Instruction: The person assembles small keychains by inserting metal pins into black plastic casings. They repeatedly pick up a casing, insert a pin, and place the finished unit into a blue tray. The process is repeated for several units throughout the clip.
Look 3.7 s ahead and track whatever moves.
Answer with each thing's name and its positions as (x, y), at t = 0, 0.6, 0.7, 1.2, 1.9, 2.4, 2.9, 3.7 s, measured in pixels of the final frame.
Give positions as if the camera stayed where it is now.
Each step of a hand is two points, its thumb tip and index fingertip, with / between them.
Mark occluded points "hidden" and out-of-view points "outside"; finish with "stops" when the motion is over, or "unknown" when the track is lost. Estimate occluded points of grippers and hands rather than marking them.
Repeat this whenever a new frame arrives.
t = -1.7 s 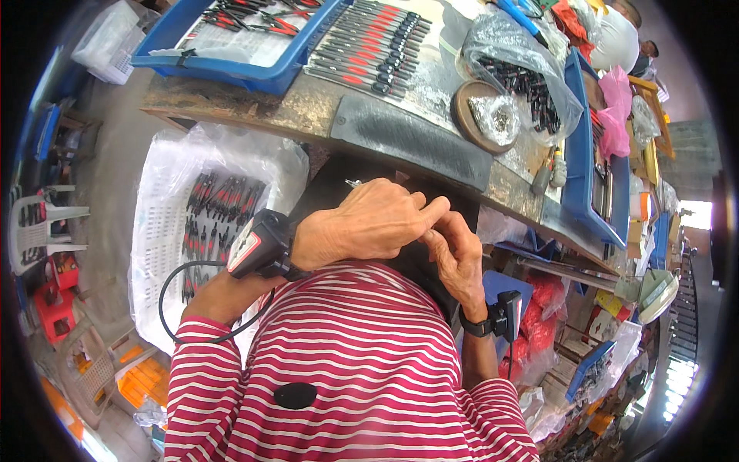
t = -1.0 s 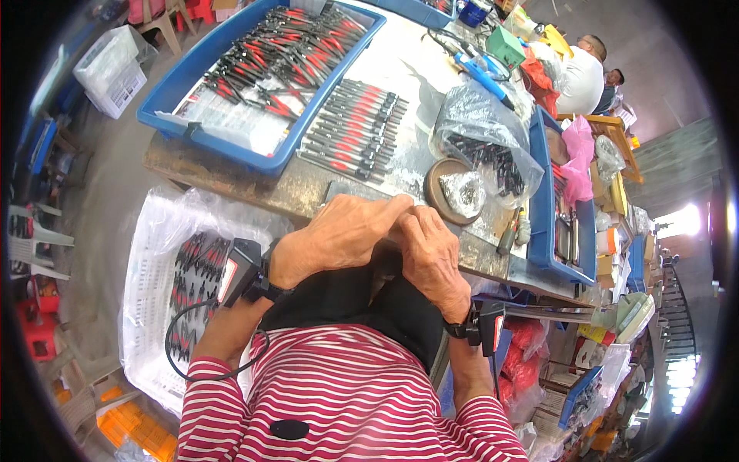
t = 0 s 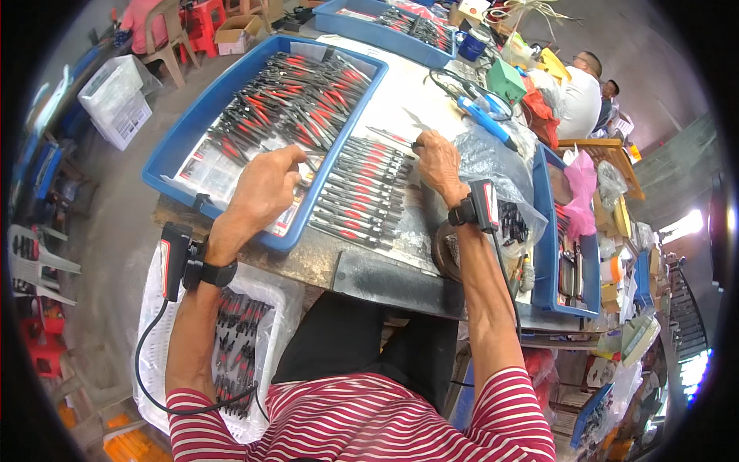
grey and red compass legs: hidden hidden hidden (307, 155) hidden hidden (397, 265) (409, 319)
left hand: (294, 175)/(301, 158) (283, 168)/(299, 156) (289, 173)/(302, 161) (287, 183)/(301, 172) (269, 163)/(279, 154) (301, 125)/(299, 120) (399, 268)/(402, 260) (413, 323)/(409, 317)
right hand: (420, 147)/(420, 146) (411, 148)/(407, 146) (411, 147)/(407, 144) (439, 174)/(438, 159) (546, 270)/(552, 259) (554, 270)/(552, 266) (549, 268)/(551, 268) (553, 308)/(556, 296)

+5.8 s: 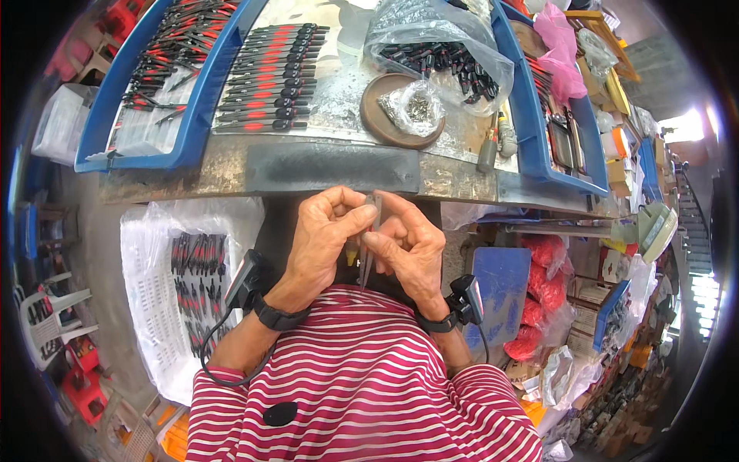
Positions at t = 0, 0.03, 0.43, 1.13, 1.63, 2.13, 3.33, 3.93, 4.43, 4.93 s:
grey and red compass legs: (367, 240) (367, 241) (365, 240) (368, 257) (389, 266) (401, 263) (377, 197) (360, 194) (368, 209) (369, 212)
black plastic compass cap: hidden hidden hidden hidden hidden hidden hidden (480, 93) (404, 192) (393, 204)
left hand: (372, 207)/(370, 208) (372, 208)/(370, 208) (371, 207)/(366, 208) (385, 223)/(379, 233) (416, 239)/(403, 248) (416, 253)/(409, 252) (373, 206)/(371, 195) (358, 202)/(354, 189) (368, 216)/(366, 202) (368, 222)/(365, 209)
right hand: (367, 236)/(378, 195) (367, 236)/(378, 195) (364, 235)/(373, 194) (392, 220)/(381, 203) (428, 229)/(413, 217) (435, 231)/(421, 220) (480, 110)/(478, 104) (483, 98)/(484, 91) (425, 178)/(418, 179) (417, 192)/(407, 194)

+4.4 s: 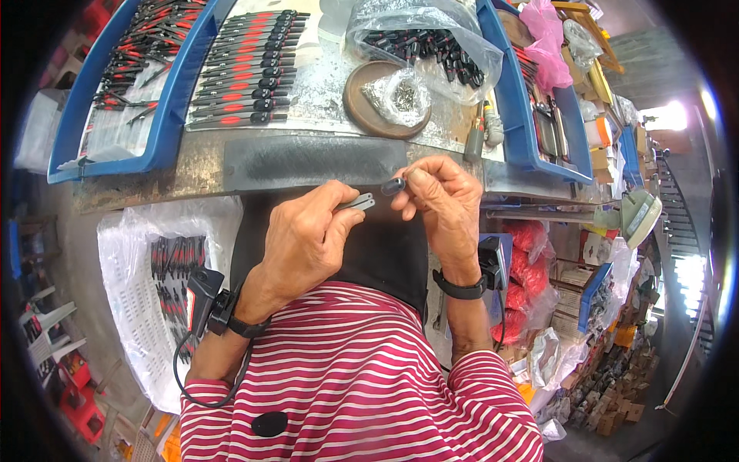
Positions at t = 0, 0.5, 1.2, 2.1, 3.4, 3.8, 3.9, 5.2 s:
grey and red compass legs: (356, 204) (357, 208) (341, 235) (331, 297) (340, 259) (325, 213) (323, 212) (330, 185)
black plastic compass cap: (393, 186) (381, 198) (358, 231) (343, 295) (357, 258) (346, 208) (344, 206) (343, 174)
left hand: (356, 212)/(353, 197) (355, 218)/(352, 205) (343, 240)/(341, 232) (337, 303)/(332, 293) (345, 266)/(343, 252) (333, 219)/(334, 200) (332, 218)/(331, 201) (333, 190)/(336, 181)
right hand: (415, 170)/(407, 171) (406, 185)/(395, 187) (379, 222)/(371, 228) (353, 299)/(352, 291) (363, 261)/(362, 246) (416, 120)/(417, 117) (416, 112)/(416, 109) (420, 95)/(411, 104)

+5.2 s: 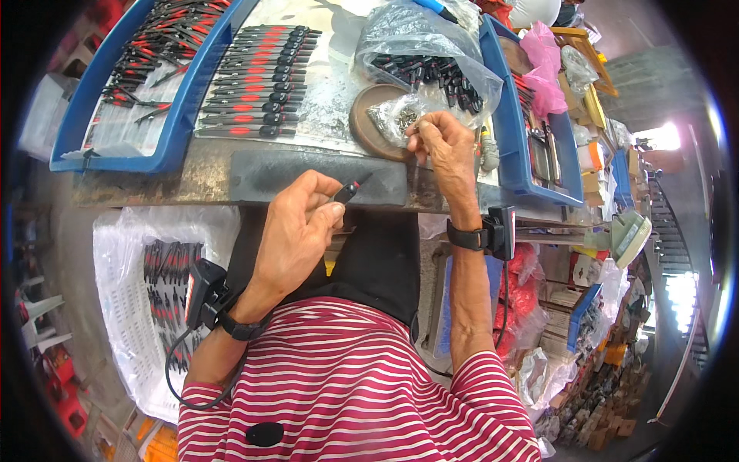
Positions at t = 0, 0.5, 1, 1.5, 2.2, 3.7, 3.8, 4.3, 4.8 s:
grey and red compass legs: (334, 202) (331, 198) (332, 201) (332, 204) (335, 227) (323, 272) (321, 266) (317, 258) (321, 256)
black plastic compass cap: (348, 192) (344, 186) (344, 191) (344, 194) (348, 224) (340, 271) (337, 264) (329, 255) (332, 255)
left hand: (337, 207)/(339, 198) (337, 200)/(334, 189) (335, 204)/(333, 196) (336, 206)/(331, 194) (343, 236)/(340, 220) (329, 281)/(327, 270) (326, 273)/(324, 262) (324, 265)/(319, 259) (323, 261)/(319, 253)
right hand: (423, 119)/(413, 128) (374, 177)/(374, 169) (360, 185)/(362, 178) (355, 188)/(363, 183) (358, 219)/(355, 213) (338, 278)/(342, 259) (337, 271)/(339, 253) (338, 256)/(336, 248) (339, 255)/(336, 248)

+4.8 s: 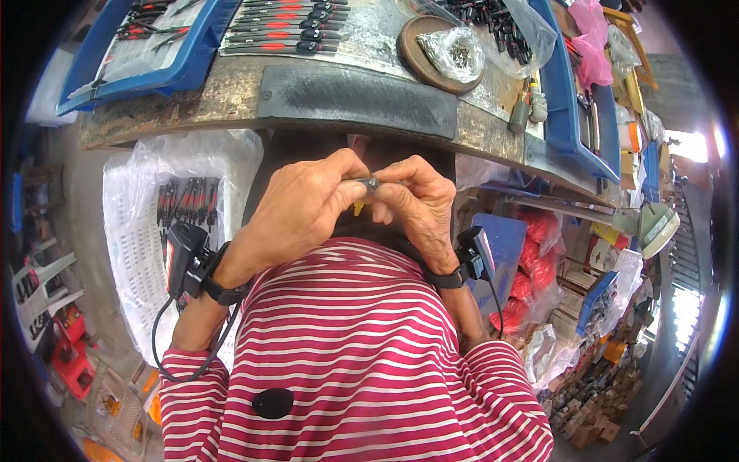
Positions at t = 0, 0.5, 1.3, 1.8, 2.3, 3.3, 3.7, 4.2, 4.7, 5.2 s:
grey and red compass legs: (358, 185) (361, 199) (349, 209) (351, 204) (370, 184) (386, 167) (386, 163) (382, 163) stops
black plastic compass cap: (369, 185) (365, 196) (367, 194) (366, 192) (384, 172) (400, 166) (398, 161) (395, 161) (392, 161) (392, 155)
left hand: (360, 189)/(355, 181) (363, 187)/(357, 198) (368, 180)/(364, 198) (370, 175)/(361, 194) (381, 164)/(375, 179) (392, 177)/(396, 171) (387, 171)/(392, 167) (381, 172)/(388, 168) (375, 169)/(377, 163) (374, 164)/(379, 161)
right hand: (378, 185)/(375, 178) (367, 196)/(367, 191) (373, 187)/(366, 184) (373, 186)/(368, 186) (392, 166)/(384, 162) (413, 162)/(405, 158) (408, 155)/(403, 151) (407, 160)/(402, 150) (399, 159)/(398, 152) (398, 148)/(394, 147)

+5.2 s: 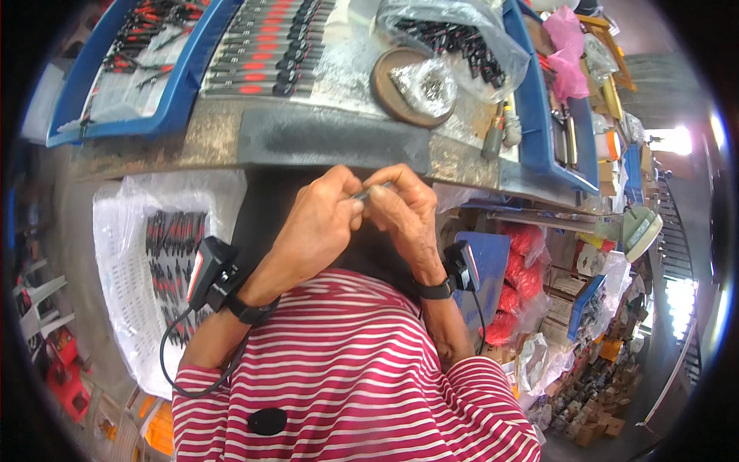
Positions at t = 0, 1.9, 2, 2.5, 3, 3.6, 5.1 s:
grey and red compass legs: (356, 198) (342, 180) (342, 182) (339, 190) (339, 209) (335, 222) (321, 196)
black plastic compass cap: (367, 193) (352, 175) (352, 176) (353, 183) (351, 204) (351, 206) hidden
left hand: (351, 202)/(355, 199) (344, 184)/(347, 181) (342, 185)/(346, 185) (341, 192)/(342, 187) (346, 214)/(348, 211) (345, 205)/(342, 214) (313, 200)/(333, 163)
right hand: (373, 187)/(369, 185) (363, 174)/(365, 173) (361, 178)/(364, 175) (361, 183)/(369, 166) (357, 208)/(356, 195) (365, 198)/(350, 195) (334, 203)/(322, 185)

